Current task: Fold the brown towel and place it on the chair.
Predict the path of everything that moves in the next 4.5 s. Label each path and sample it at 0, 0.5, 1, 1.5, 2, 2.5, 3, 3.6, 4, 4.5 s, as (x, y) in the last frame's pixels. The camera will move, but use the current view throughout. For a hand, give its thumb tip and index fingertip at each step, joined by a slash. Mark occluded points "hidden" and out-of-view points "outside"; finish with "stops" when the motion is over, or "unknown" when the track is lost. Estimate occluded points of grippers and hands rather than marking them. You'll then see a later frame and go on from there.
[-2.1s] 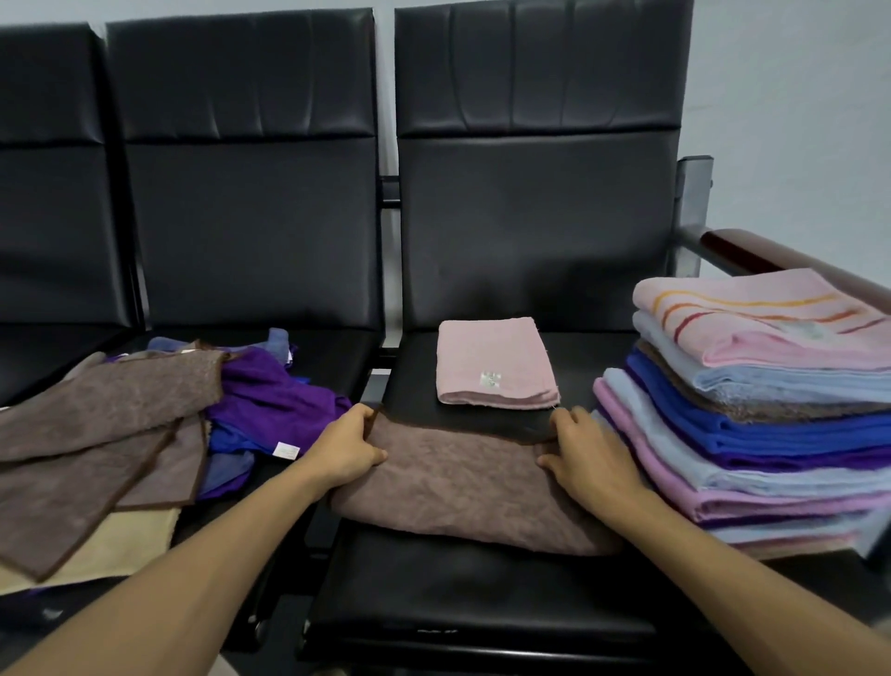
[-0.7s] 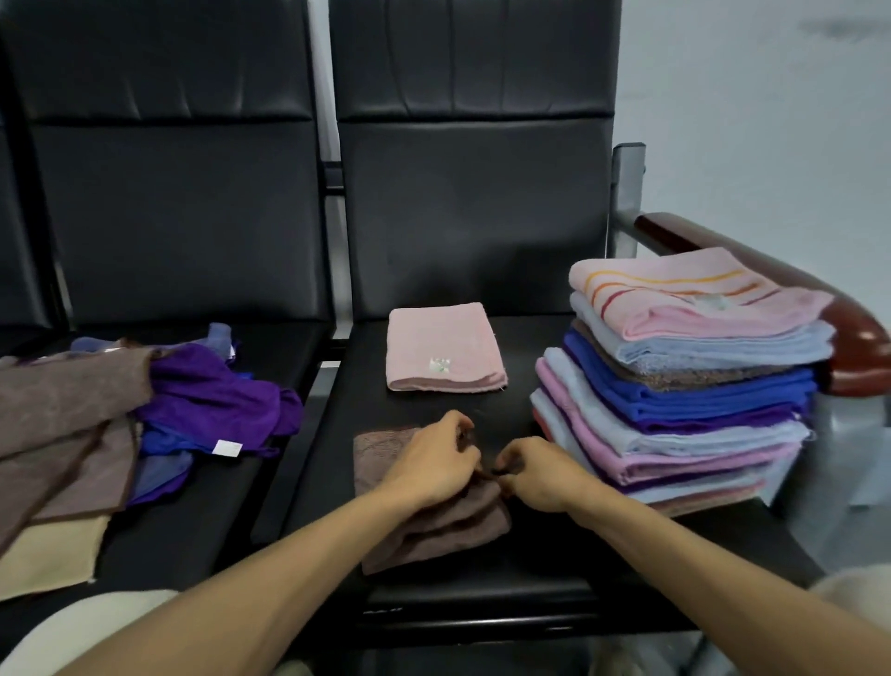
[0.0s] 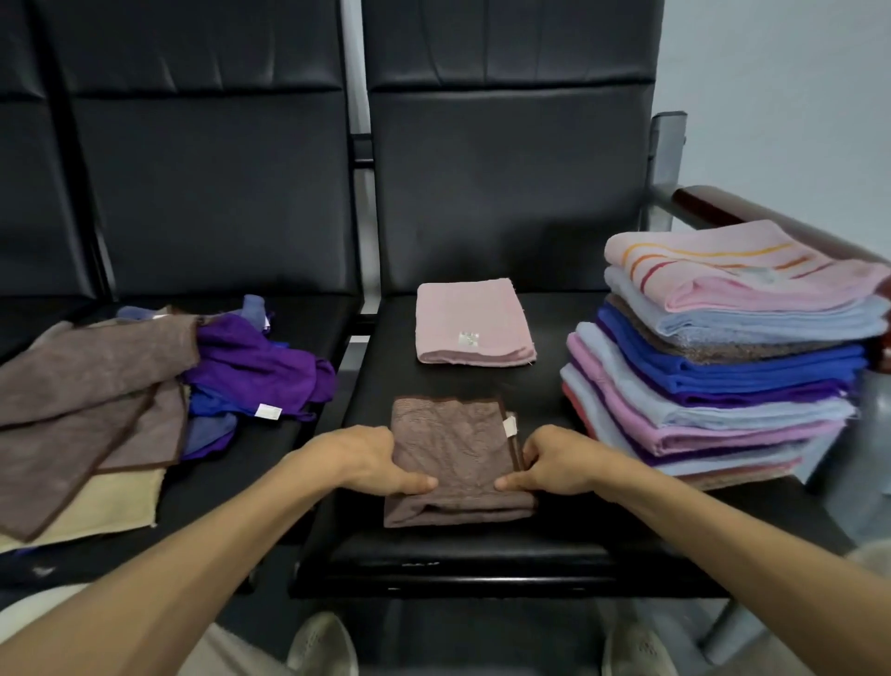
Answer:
brown towel: (457, 460) (469, 330) (466, 310) stops
brown towel: (77, 397) (77, 397) (77, 397) (77, 397) outside outside (418, 407) (449, 324) (434, 214) (460, 450)
left hand: (436, 483)/(381, 469) (449, 347)/(417, 323) (456, 323)/(440, 307) (260, 320)/(274, 309) (27, 330)/(31, 312) (179, 288)/(192, 272) (482, 348)/(490, 320) (358, 270)/(370, 277) (341, 232)/(353, 222) (366, 411)/(377, 415)
right hand: (491, 483)/(531, 483) (507, 343)/(518, 330) (501, 317)/(515, 311) (344, 316)/(354, 301) (156, 345)/(151, 323) (284, 231)/(245, 215) (509, 338)/(511, 315) (547, 295)/(539, 291) (588, 254)/(562, 249) (531, 466)/(538, 463)

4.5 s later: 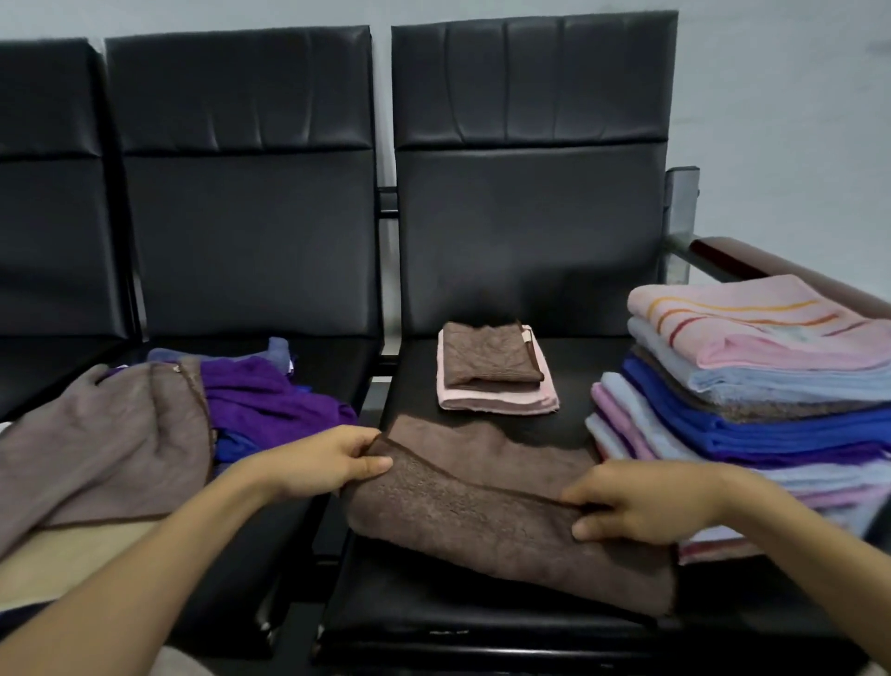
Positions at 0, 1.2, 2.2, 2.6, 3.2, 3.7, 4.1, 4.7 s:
brown towel: (501, 516) (462, 478) (471, 509) (469, 524) (471, 504) (493, 400) (490, 317) (479, 340)
left hand: (393, 461)/(403, 465) (389, 450)/(370, 422) (465, 430)/(494, 415) (535, 467)/(533, 454) (435, 496)/(398, 498) (460, 399)/(440, 378) (463, 338)/(460, 317) (420, 359)/(421, 344)
right hand: (563, 525)/(570, 521) (492, 496)/(474, 460) (521, 498)/(545, 497) (546, 505)/(535, 510) (507, 531)/(536, 530) (534, 407)/(549, 384) (526, 320)/(541, 305) (505, 344)/(508, 308)

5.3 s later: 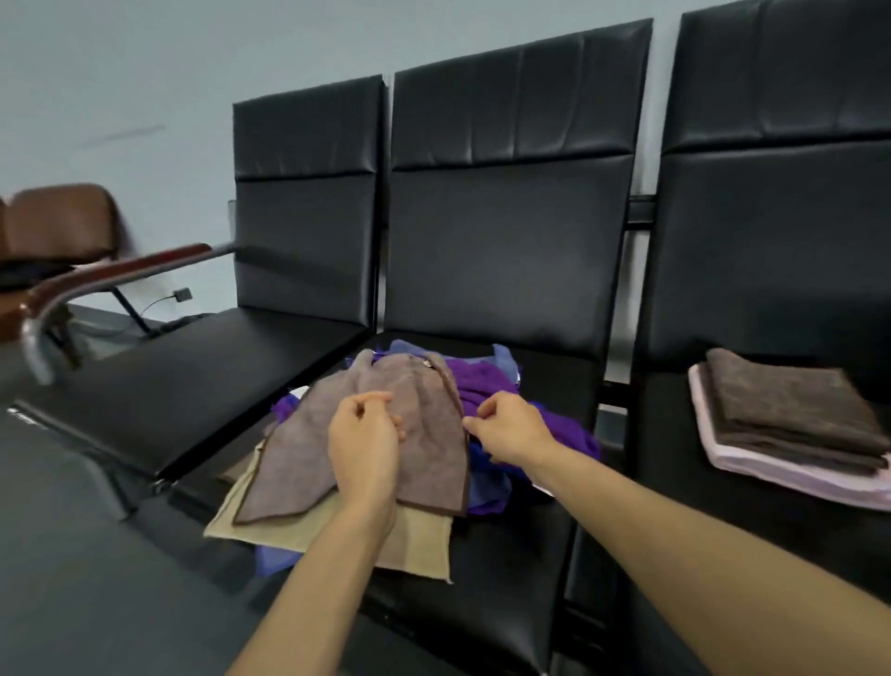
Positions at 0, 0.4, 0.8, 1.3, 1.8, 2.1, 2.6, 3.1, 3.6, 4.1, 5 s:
brown towel: (390, 432) (369, 436) (578, 497) outside outside (810, 581) outside (844, 657) (802, 620) (791, 609) (866, 664)
left hand: (372, 404)/(393, 391) (366, 395)/(387, 387) (530, 377)/(538, 353) (874, 495)/(890, 485) (704, 426)/(711, 434) (648, 372)/(670, 379) (687, 342)/(722, 342) (669, 497)/(669, 505) (666, 480)/(656, 474) (647, 536)/(632, 464) outside
right hand: (459, 418)/(469, 419) (456, 370)/(451, 371) (639, 347)/(614, 331) outside outside outside outside outside outside outside/(814, 660) outside

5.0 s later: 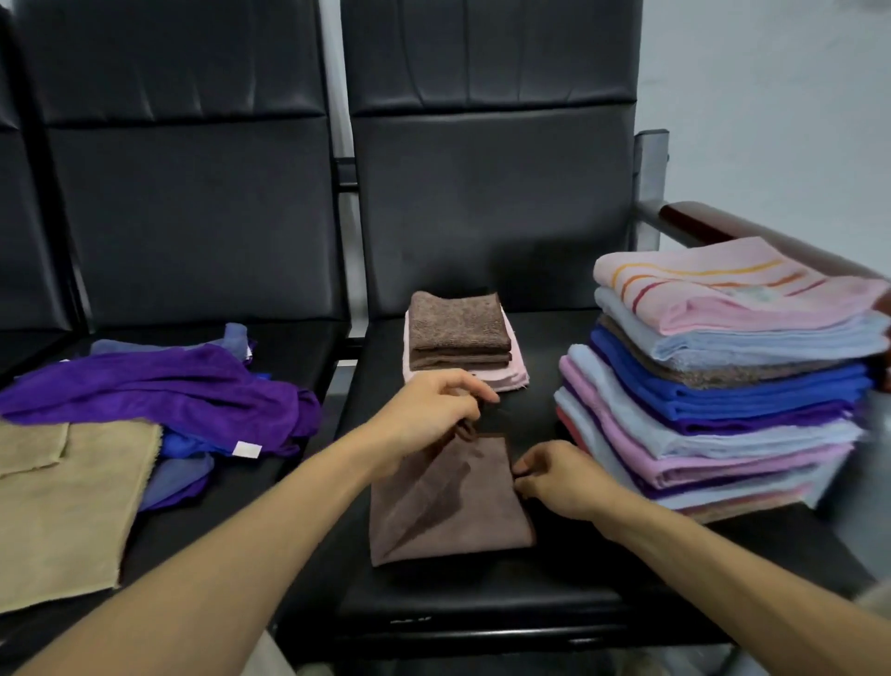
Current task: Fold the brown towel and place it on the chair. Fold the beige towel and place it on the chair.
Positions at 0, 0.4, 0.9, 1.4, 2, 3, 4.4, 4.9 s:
brown towel: (452, 502) (454, 515) (449, 494) (451, 374) (458, 314) stops
beige towel: (63, 505) (63, 505) (63, 505) (63, 505) (63, 505) outside (477, 458) (473, 454)
left hand: (472, 412)/(496, 402) (494, 466)/(509, 452) (409, 478)/(389, 476) (420, 372)/(390, 335) (432, 320)/(424, 309) outside (420, 379)/(435, 350) (336, 341)/(343, 340)
right hand: (511, 485)/(509, 482) (529, 460)/(522, 476) (480, 514)/(513, 491) (488, 376)/(510, 343) (485, 318)/(510, 310) (139, 462)/(149, 480) (445, 311)/(439, 329) (556, 334)/(556, 345)

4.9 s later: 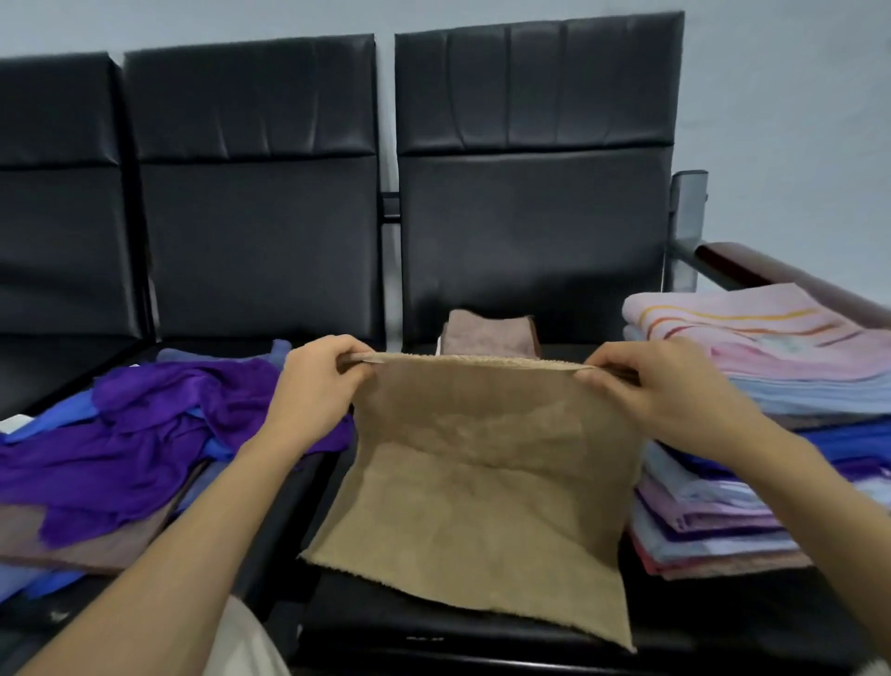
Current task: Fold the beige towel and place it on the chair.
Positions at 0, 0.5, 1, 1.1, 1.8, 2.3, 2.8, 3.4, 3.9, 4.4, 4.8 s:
beige towel: (487, 481) (468, 438) (481, 436) (496, 507) (487, 511) (487, 507) (463, 491) (439, 474) (446, 503) (449, 515) (447, 497)
left hand: (370, 364)/(377, 363) (375, 337)/(371, 348) (360, 395)/(338, 409) (361, 458)/(342, 463) (405, 433)/(393, 435) (386, 466)/(399, 419) (385, 463)/(363, 449) (344, 427)/(355, 425) (464, 427)/(458, 429) (490, 482)/(503, 486) (397, 508)/(369, 480)
right hand: (576, 371)/(576, 382) (570, 338)/(554, 332) (574, 419)/(564, 421) (573, 507)/(575, 515) (574, 472)/(567, 471) (564, 468)/(561, 450) (452, 554)/(458, 548) (456, 530)/(452, 500) (499, 512)/(491, 486) (523, 482)/(514, 493) (487, 523)/(516, 534)

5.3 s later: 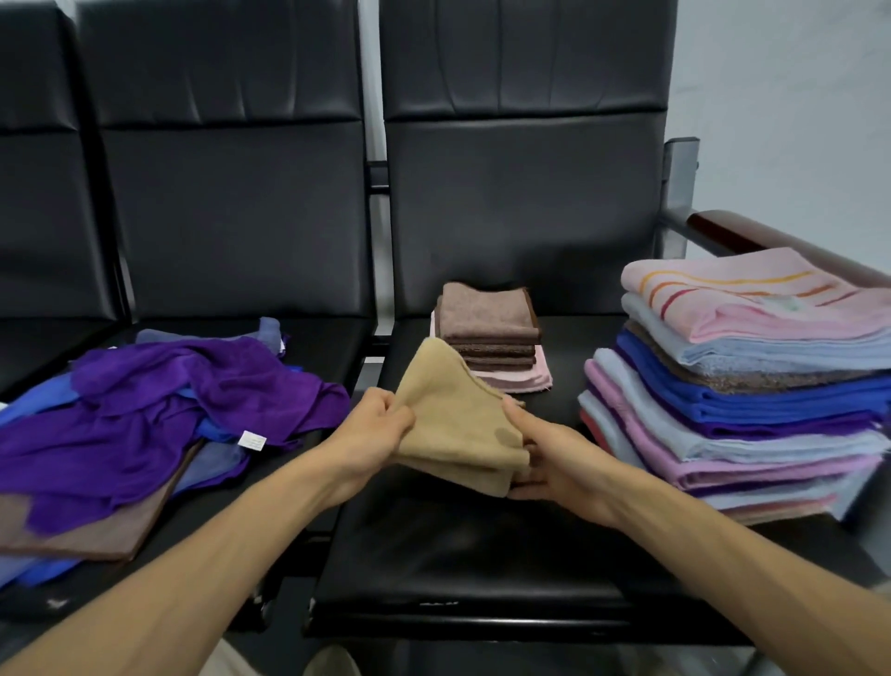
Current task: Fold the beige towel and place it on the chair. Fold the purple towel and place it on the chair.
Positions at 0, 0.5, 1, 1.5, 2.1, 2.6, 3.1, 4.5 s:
beige towel: (457, 415) (482, 325) (486, 313) (496, 301) (483, 300) stops
purple towel: (209, 383) (209, 383) (209, 383) (209, 383) (199, 371) (268, 357) (484, 401) (458, 319)
left hand: (415, 412)/(409, 408) (440, 322)/(430, 317) (463, 315)/(464, 307) (359, 322)/(376, 312) (82, 407)/(108, 392) (178, 335)/(212, 345) (477, 348)/(467, 355) (339, 251)/(350, 243)
right hand: (497, 402)/(487, 442) (517, 318)/(535, 298) (512, 304)/(527, 310) (447, 300)/(455, 287) (176, 394)/(205, 380) (258, 299)/(219, 293) (484, 312)/(485, 323) (603, 246)/(588, 246)

